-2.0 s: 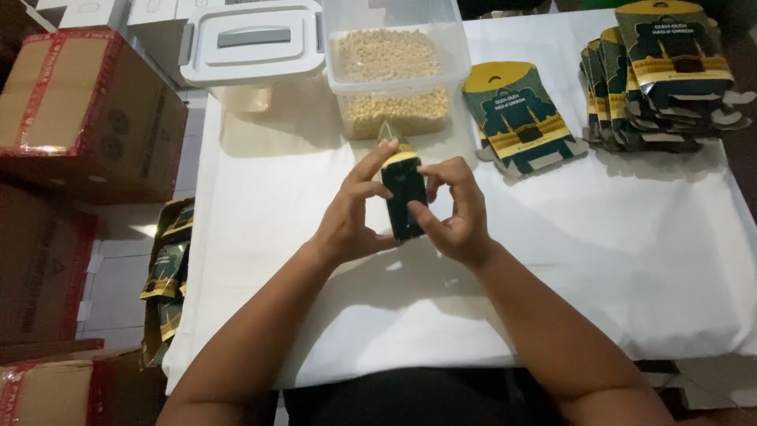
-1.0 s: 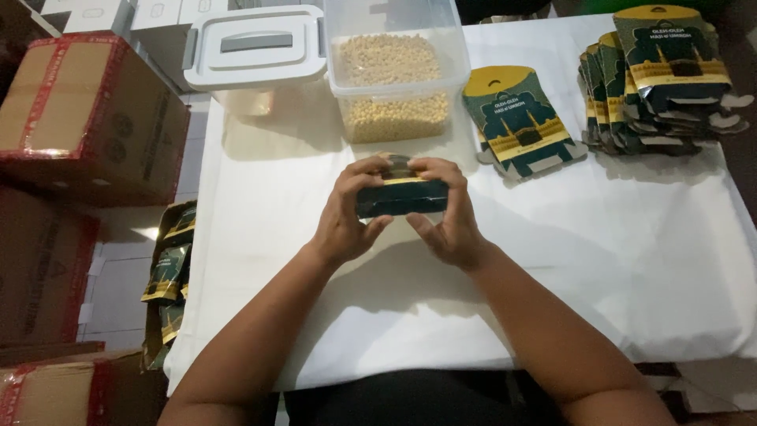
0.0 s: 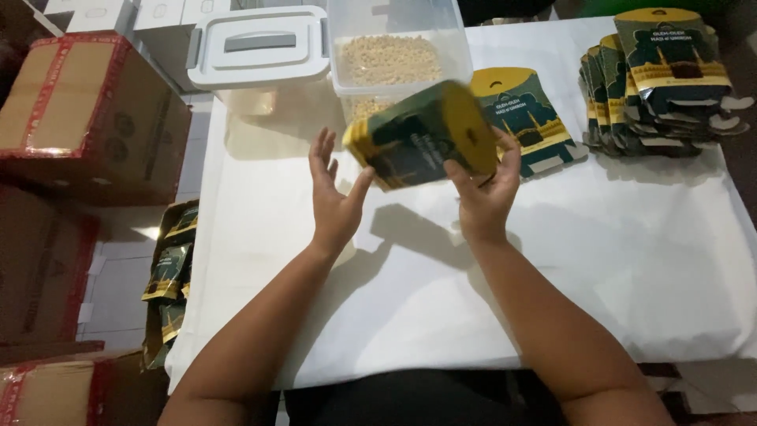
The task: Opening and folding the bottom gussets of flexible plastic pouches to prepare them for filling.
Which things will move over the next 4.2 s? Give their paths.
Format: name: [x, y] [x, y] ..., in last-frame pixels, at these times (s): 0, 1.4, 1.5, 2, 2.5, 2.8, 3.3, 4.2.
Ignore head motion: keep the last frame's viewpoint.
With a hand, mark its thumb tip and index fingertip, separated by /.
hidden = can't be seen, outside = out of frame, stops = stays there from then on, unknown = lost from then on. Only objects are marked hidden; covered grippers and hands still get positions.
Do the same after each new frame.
green and yellow printed pouch box: [420, 137] [398, 193] [397, 190] [392, 182] [396, 185] [389, 190] [390, 183] [105, 228]
left hand: [372, 169]/[321, 131] [407, 222]/[373, 154] [404, 232]/[366, 148] [358, 180]/[367, 152] [361, 195]/[365, 191] [365, 190]/[369, 192] [349, 171]/[352, 135] [88, 242]/[76, 223]
right hand: [444, 165]/[490, 130] [421, 212]/[420, 201] [416, 201]/[412, 191] [411, 198]/[419, 169] [413, 196]/[430, 179] [375, 206]/[390, 167] [429, 182]/[423, 163] [376, 243]/[375, 176]

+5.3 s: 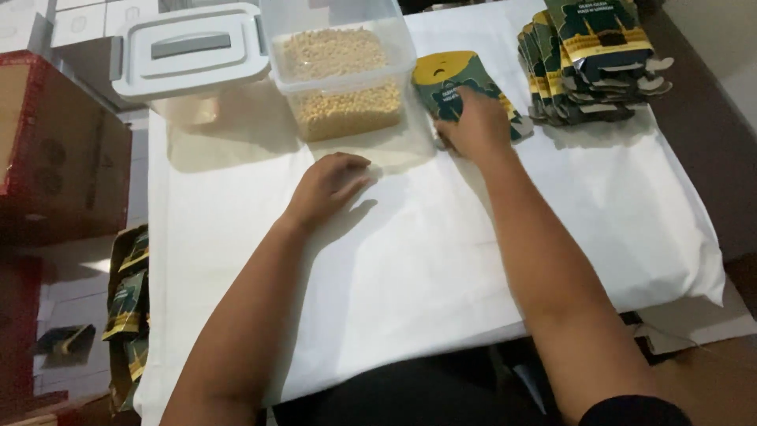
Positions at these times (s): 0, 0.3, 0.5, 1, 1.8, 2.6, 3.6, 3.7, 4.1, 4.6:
green and yellow printed pouch box: [464, 95] [523, 38] [437, 40] [351, 166] [351, 139] [352, 145] [362, 155] [362, 155] [353, 147] [344, 146]
left hand: [367, 177]/[367, 161] [364, 173]/[367, 161] [341, 156]/[360, 160] [306, 146]/[320, 160] [346, 179]/[318, 140] [352, 169]/[312, 146] [363, 200]/[357, 171] [363, 200]/[355, 170] [355, 178]/[336, 152] [371, 191]/[362, 162]
right hand: [436, 123]/[461, 94] [530, 36]/[530, 44] [465, 57]/[472, 59] [382, 144]/[384, 144] [373, 178]/[374, 133] [364, 165]/[371, 140] [367, 179]/[366, 143] [366, 179]/[357, 157] [374, 170]/[372, 151] [370, 198]/[366, 173]

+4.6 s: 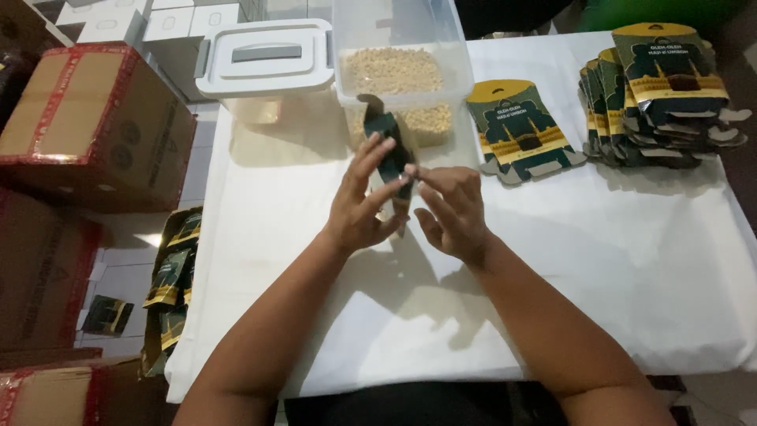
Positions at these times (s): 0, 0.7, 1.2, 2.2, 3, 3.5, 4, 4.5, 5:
green and yellow printed pouch box: [390, 160] [397, 158] [388, 167] [404, 164] [397, 156] [406, 171] [416, 180] [408, 178] [402, 182]
left hand: [413, 208]/[410, 179] [406, 210]/[402, 190] [368, 187]/[326, 126] [399, 201]/[392, 191] [401, 187]/[370, 173] [394, 183]/[379, 169] [414, 201]/[405, 176] [410, 193]/[395, 169] [408, 197]/[414, 178]
right hand: [412, 214]/[412, 190] [399, 198]/[407, 181] [399, 212]/[417, 181] [409, 205]/[424, 194] [396, 238]/[383, 194] [424, 188]/[426, 172] [411, 182]/[423, 186] [428, 187]/[420, 168] [417, 184]/[418, 175]

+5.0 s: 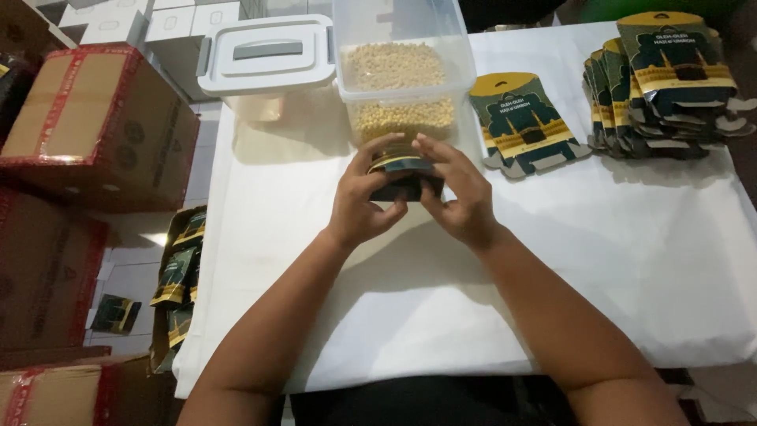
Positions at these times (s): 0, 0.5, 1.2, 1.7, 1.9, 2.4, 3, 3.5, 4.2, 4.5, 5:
green and yellow printed pouch box: [405, 176] [394, 168] [398, 152] [410, 172] [413, 178] [409, 184] [407, 176] [403, 155] [409, 169] [400, 178] [406, 183]
left hand: [410, 192]/[416, 172] [405, 182]/[397, 175] [373, 163]/[357, 132] [409, 234]/[386, 153] [426, 215]/[406, 169] [421, 218]/[398, 182] [421, 207]/[397, 172] [408, 199]/[389, 155] [405, 194]/[389, 160] [390, 196]/[378, 156] [408, 206]/[391, 169]
right hand: [419, 178]/[420, 169] [404, 195]/[412, 161] [424, 177]/[439, 143] [413, 233]/[420, 173] [442, 243]/[419, 165] [420, 191]/[427, 169] [422, 191]/[423, 165] [398, 206]/[422, 153] [398, 206]/[431, 140] [408, 198]/[436, 139] [406, 206]/[421, 171]

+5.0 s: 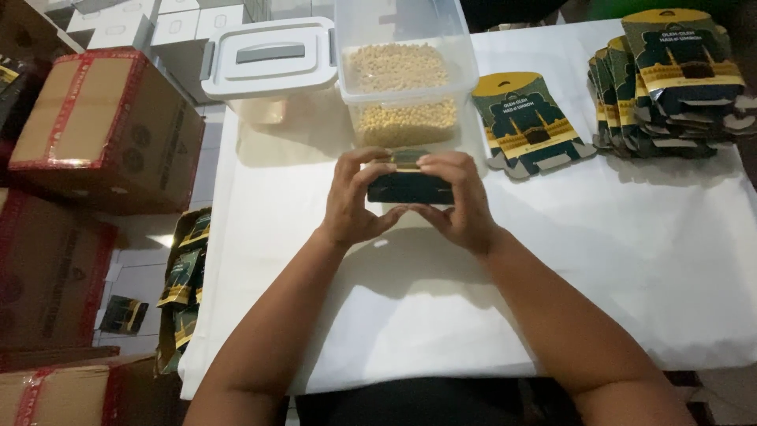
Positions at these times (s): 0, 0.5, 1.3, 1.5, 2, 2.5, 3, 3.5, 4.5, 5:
green and yellow printed pouch box: [409, 182] [413, 128] [393, 164] [393, 165] [411, 184] [399, 169] [401, 169] [400, 165] [395, 169] [403, 167]
left hand: [411, 205]/[394, 168] [361, 154]/[360, 130] [419, 201]/[358, 126] [416, 194]/[362, 142] [424, 199]/[390, 155] [379, 178]/[364, 141] [367, 178]/[368, 141] [362, 161]/[359, 131] [371, 158]/[365, 132] [400, 200]/[370, 155]
right hand: [409, 206]/[424, 170] [428, 161]/[476, 116] [435, 183]/[418, 164] [439, 174]/[435, 159] [430, 198]/[413, 181] [422, 189]/[422, 176] [418, 184]/[418, 165] [426, 182]/[432, 154] [384, 193]/[391, 143] [409, 183]/[466, 122]

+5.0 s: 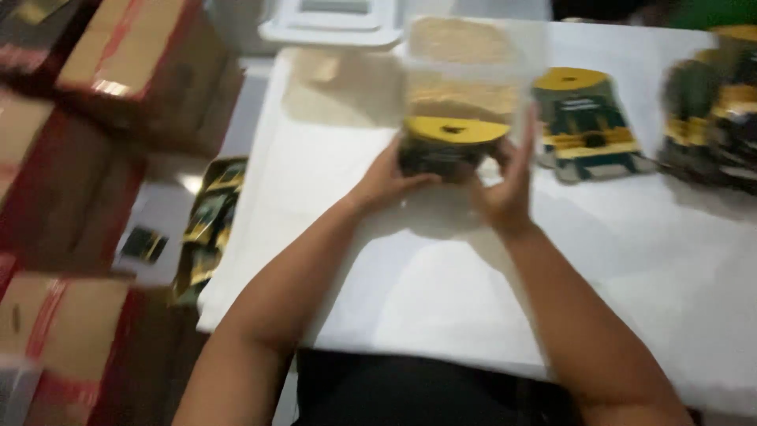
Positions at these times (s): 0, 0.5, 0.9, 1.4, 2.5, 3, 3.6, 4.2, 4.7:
green and yellow printed pouch box: [452, 148] [197, 146] hidden hidden hidden hidden hidden hidden hidden
green and yellow printed pouch box: [585, 123] [585, 123] [585, 123] [585, 123] [582, 77] [436, 150] [452, 128] [445, 129] [449, 137]
left hand: [441, 181]/[419, 130] [170, 171]/[154, 159] [214, 146]/[201, 130] [457, 178]/[462, 161] [431, 217]/[456, 159] [419, 142]/[427, 133] [431, 143]/[429, 123] [437, 153]/[418, 130] [434, 146]/[419, 126]
right hand: [455, 166]/[531, 112] [427, 214]/[419, 185] [426, 216]/[421, 189] [489, 151]/[492, 161] [632, 99]/[627, 109] [484, 142]/[482, 148] [503, 134]/[501, 125] [486, 139]/[488, 113] [480, 144]/[479, 113]

